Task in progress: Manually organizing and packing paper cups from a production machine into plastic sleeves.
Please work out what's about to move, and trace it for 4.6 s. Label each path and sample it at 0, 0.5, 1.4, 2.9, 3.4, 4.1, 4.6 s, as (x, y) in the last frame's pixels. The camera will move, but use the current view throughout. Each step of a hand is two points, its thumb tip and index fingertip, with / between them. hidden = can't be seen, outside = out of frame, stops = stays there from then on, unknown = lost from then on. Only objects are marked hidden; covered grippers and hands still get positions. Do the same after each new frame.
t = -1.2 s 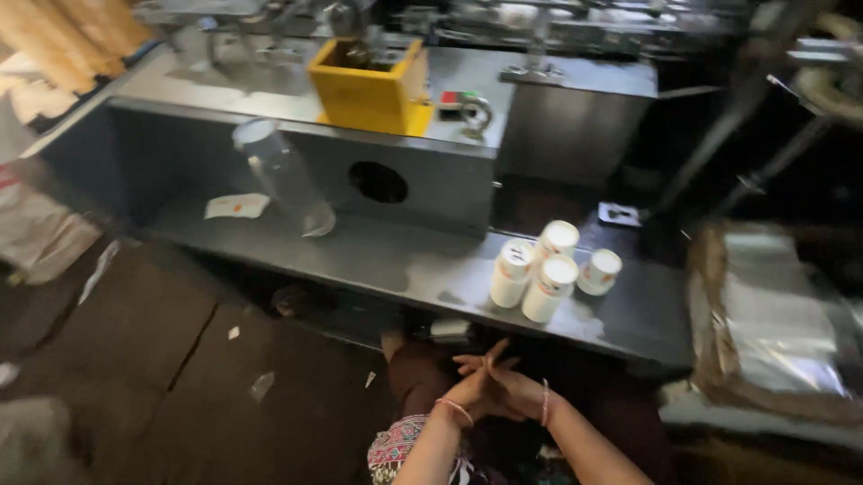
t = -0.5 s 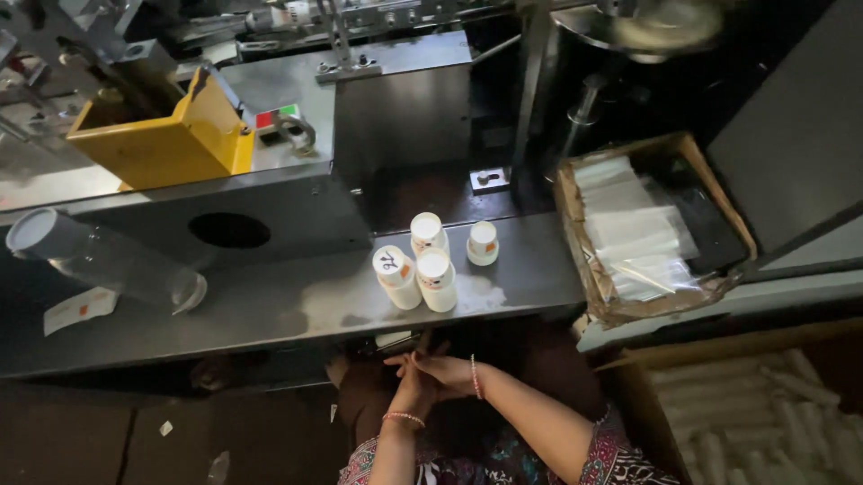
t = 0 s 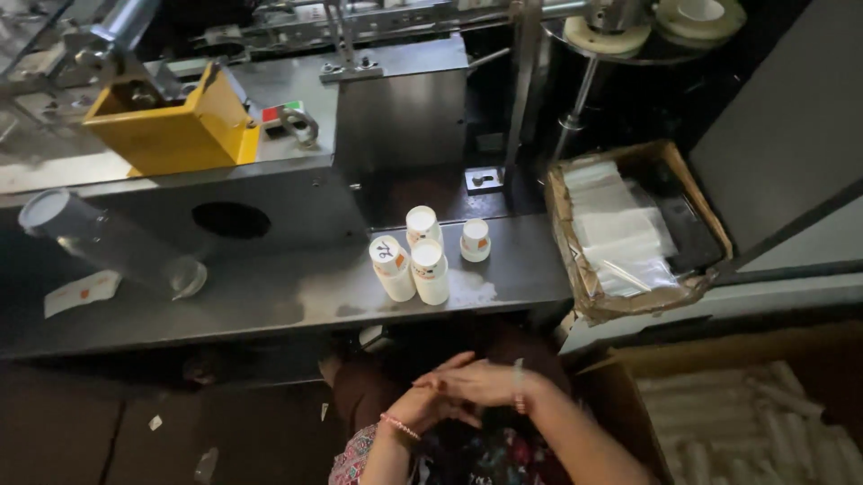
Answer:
clear plastic sleeve: hidden hidden hidden (476, 384) (484, 392) (488, 377) (512, 289)
tall stack of white paper cups: (422, 226) (422, 226) (422, 226) (458, 286) (463, 286) (463, 286) (477, 300)
left hand: (435, 380)/(470, 354) (400, 412)/(415, 407) (517, 427)/(518, 384) (424, 364)/(425, 360) (457, 375)/(465, 348) (476, 377)/(473, 371) (454, 307)/(455, 304)
right hand: (441, 387)/(421, 382) (603, 222)/(597, 216) (517, 429)/(501, 425) (472, 286)/(469, 268) (470, 369)/(458, 355) (478, 336)/(477, 342) (490, 275)/(483, 264)

